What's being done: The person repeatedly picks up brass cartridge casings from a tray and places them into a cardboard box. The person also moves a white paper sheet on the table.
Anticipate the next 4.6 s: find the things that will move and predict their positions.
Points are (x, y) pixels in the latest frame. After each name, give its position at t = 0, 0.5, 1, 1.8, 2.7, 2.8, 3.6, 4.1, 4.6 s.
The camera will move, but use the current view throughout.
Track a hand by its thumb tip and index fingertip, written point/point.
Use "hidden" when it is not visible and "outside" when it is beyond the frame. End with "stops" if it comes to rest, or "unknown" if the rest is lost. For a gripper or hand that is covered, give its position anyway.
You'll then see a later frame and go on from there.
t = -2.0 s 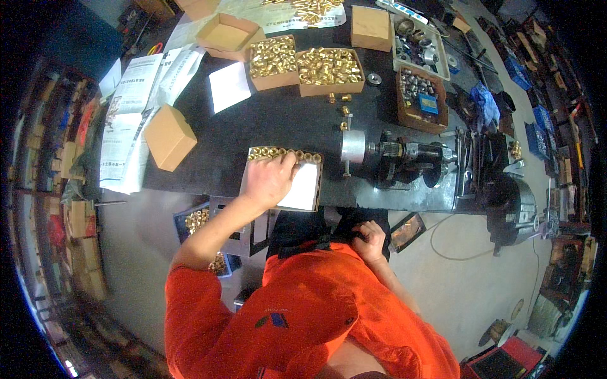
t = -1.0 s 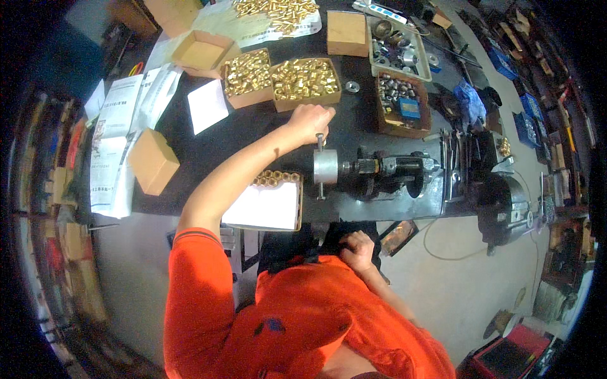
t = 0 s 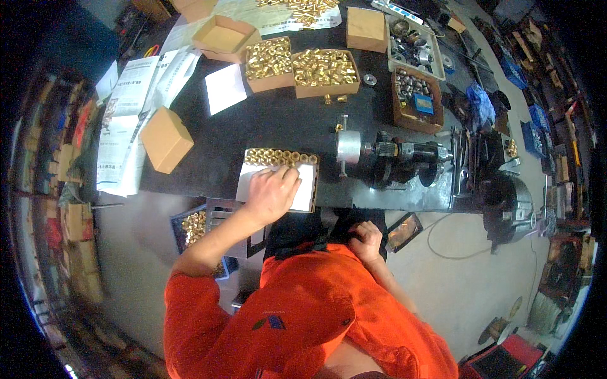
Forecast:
left hand: (298, 182)/(293, 179) (296, 173)/(291, 173) (297, 162)/(294, 153) (335, 135)/(334, 129) (308, 183)/(304, 174) (306, 181)/(301, 174) (311, 173)/(304, 163) (303, 118)/(305, 112) (331, 103)/(328, 100)

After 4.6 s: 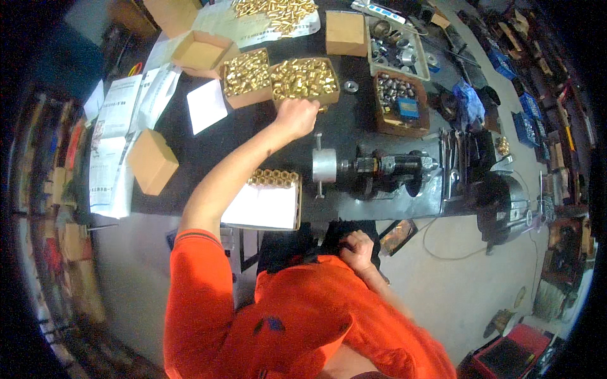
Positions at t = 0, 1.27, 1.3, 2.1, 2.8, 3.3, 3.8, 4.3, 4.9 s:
small brass casing: (323, 109) (323, 109) (323, 109) (323, 109) (306, 118) (282, 195) (287, 190) stops
left hand: (313, 113)/(310, 110) (295, 197)/(293, 191) (296, 196)/(293, 190) (305, 129)/(303, 121) (302, 122)/(304, 115) (282, 200)/(278, 193) (287, 194)/(282, 190) stops

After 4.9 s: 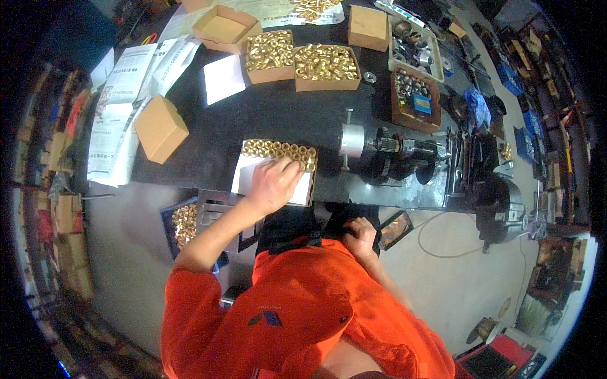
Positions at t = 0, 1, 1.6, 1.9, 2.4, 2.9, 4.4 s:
small brass casing: hidden hidden hidden hidden (321, 62) (293, 167) (293, 165)
left hand: (302, 173)/(297, 170) (293, 162)/(291, 148) (312, 75)/(310, 68) (323, 65)/(321, 60) (317, 70)/(314, 67) (289, 173)/(287, 168) (316, 73)/(306, 69)

